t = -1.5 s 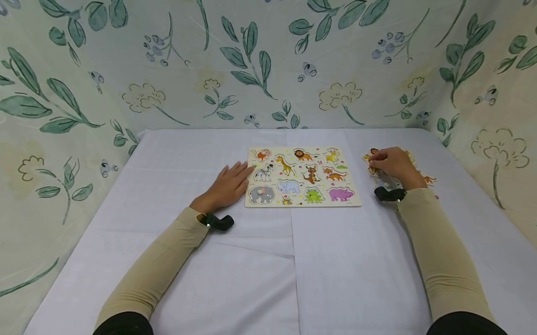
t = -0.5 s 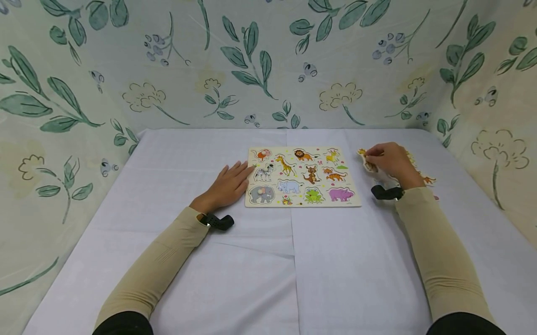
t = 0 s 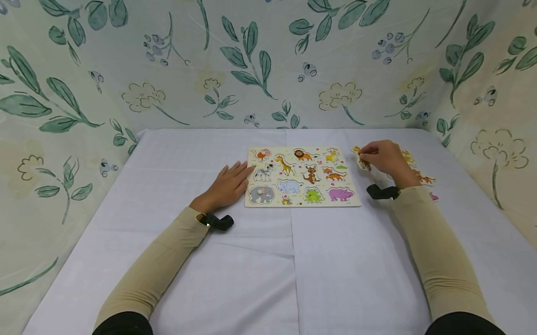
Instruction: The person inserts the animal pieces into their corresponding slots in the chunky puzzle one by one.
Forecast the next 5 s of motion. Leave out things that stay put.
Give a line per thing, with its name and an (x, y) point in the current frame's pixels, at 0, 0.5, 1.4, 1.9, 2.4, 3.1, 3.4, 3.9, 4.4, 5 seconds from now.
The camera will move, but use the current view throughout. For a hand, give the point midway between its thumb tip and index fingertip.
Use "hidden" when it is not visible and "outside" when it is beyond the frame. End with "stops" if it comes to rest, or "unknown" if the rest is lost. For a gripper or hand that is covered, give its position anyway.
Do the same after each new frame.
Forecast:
yellow giraffe puzzle piece: (362, 159) (356, 158) (332, 152) (318, 150) (307, 147) (296, 147) (294, 148) (292, 150) (289, 153) (286, 157)
right hand: (366, 154) (359, 153) (336, 148) (320, 145) (309, 144) (297, 144) (295, 145) (294, 146) (291, 148) (288, 152)

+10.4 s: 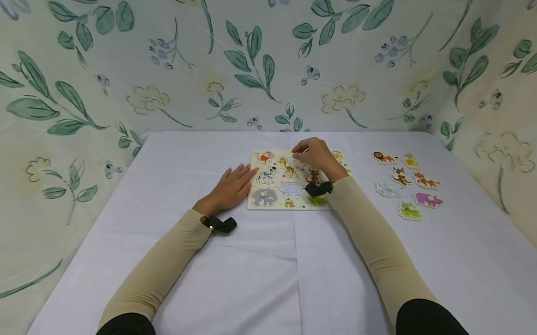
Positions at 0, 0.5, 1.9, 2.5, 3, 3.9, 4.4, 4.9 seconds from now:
right hand: (297, 153) (307, 149) (349, 144) (363, 144) (376, 143) (384, 149) (387, 152) (388, 153)

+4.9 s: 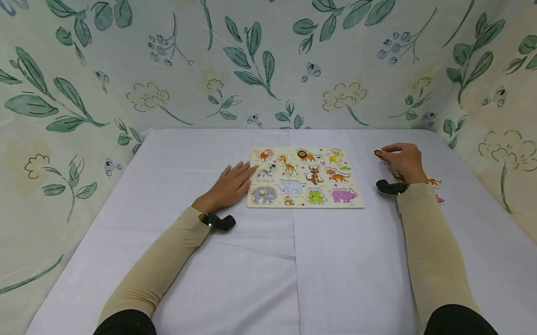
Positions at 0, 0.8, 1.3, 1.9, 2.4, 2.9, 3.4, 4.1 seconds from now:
orange lion puzzle piece: (384, 155) (382, 157) (379, 156) (372, 154) (363, 151) (353, 149) (348, 147) (333, 143)
right hand: (389, 151) (387, 153) (384, 152) (376, 149) (367, 146) (357, 145) (351, 143) (337, 138)

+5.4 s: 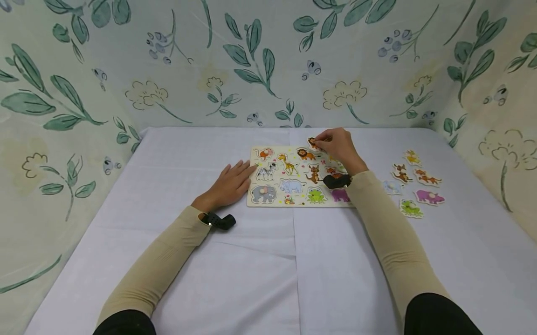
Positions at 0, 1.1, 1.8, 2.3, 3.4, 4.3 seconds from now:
orange lion puzzle piece: (317, 144) (311, 149) (309, 149) (308, 150) (306, 154) (306, 154)
right hand: (320, 142) (314, 148) (311, 148) (310, 150) stops

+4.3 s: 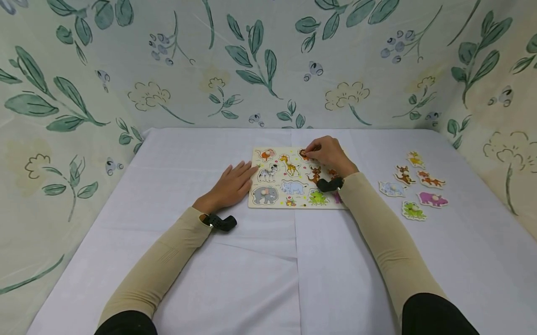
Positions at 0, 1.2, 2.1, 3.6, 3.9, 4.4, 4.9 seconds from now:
right hand: (310, 153) (320, 149) (344, 150) (365, 145) (373, 142) (388, 138) (408, 137)

